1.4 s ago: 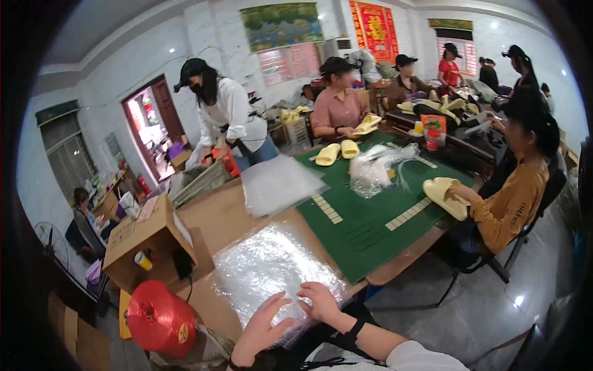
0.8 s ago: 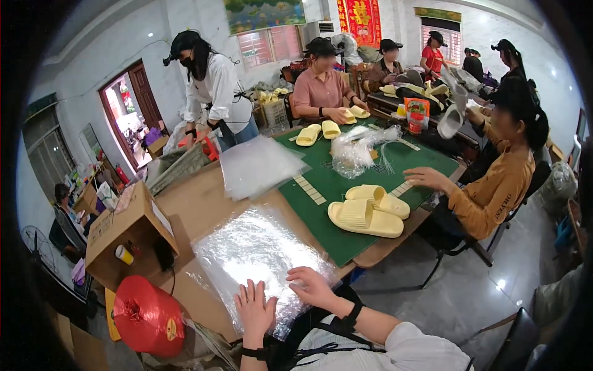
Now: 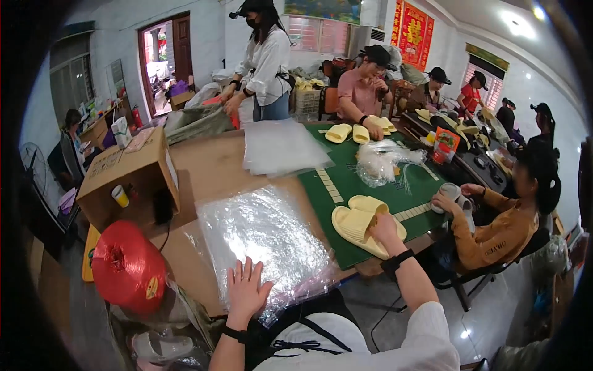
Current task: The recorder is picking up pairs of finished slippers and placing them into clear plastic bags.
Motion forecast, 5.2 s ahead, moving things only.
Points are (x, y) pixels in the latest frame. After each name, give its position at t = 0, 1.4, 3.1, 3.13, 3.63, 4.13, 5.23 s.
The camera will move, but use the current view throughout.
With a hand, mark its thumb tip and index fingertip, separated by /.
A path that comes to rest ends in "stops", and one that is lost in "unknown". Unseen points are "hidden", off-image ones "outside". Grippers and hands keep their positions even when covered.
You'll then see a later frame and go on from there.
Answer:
pair of yellow slippers: (367, 225) (313, 303) (272, 257) (272, 257) (275, 272) (278, 252) (273, 245)
left hand: (271, 284)/(260, 265) (266, 282)/(270, 266) (278, 301)/(286, 281) (277, 301)/(283, 278) (249, 285)/(245, 264) (288, 306)/(290, 282) (233, 311)/(240, 295)
right hand: (372, 227)/(378, 221) (333, 305)/(335, 295) (278, 260)/(285, 257) (278, 261)/(285, 257) (282, 274)/(290, 270) (281, 254)/(288, 257) (343, 284)/(338, 276)

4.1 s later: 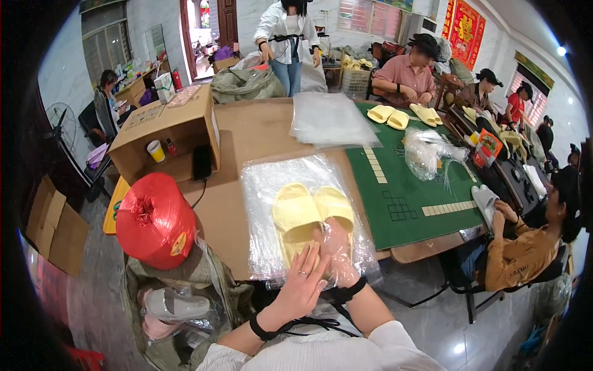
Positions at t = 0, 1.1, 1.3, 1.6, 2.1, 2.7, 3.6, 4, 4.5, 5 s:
pair of yellow slippers: (312, 225) (309, 217) (309, 217) (309, 217) (309, 217) (309, 217) (309, 219) (308, 215) (331, 215) (285, 238)
clear plastic bag: (309, 223) (305, 225) (305, 222) (306, 221) (304, 219) (305, 215) (303, 213) (303, 212) (330, 215) (293, 226)
left hand: (316, 281)/(322, 256) (258, 281)/(268, 265) (256, 282)/(269, 273) (256, 283)/(270, 271) (267, 256)/(268, 267) (288, 267)/(287, 249) (291, 249)/(264, 234) (294, 245)/(281, 233) (305, 257)/(298, 237) (283, 298)/(282, 275)
right hand: (313, 228)/(320, 231) (370, 266)/(367, 257) (361, 270)/(356, 265) (367, 255)/(363, 257) (362, 241)/(365, 242) (305, 269)/(302, 251) (332, 249)/(342, 230) (332, 248)/(342, 230) (337, 256)/(359, 231) (308, 278)/(315, 260)

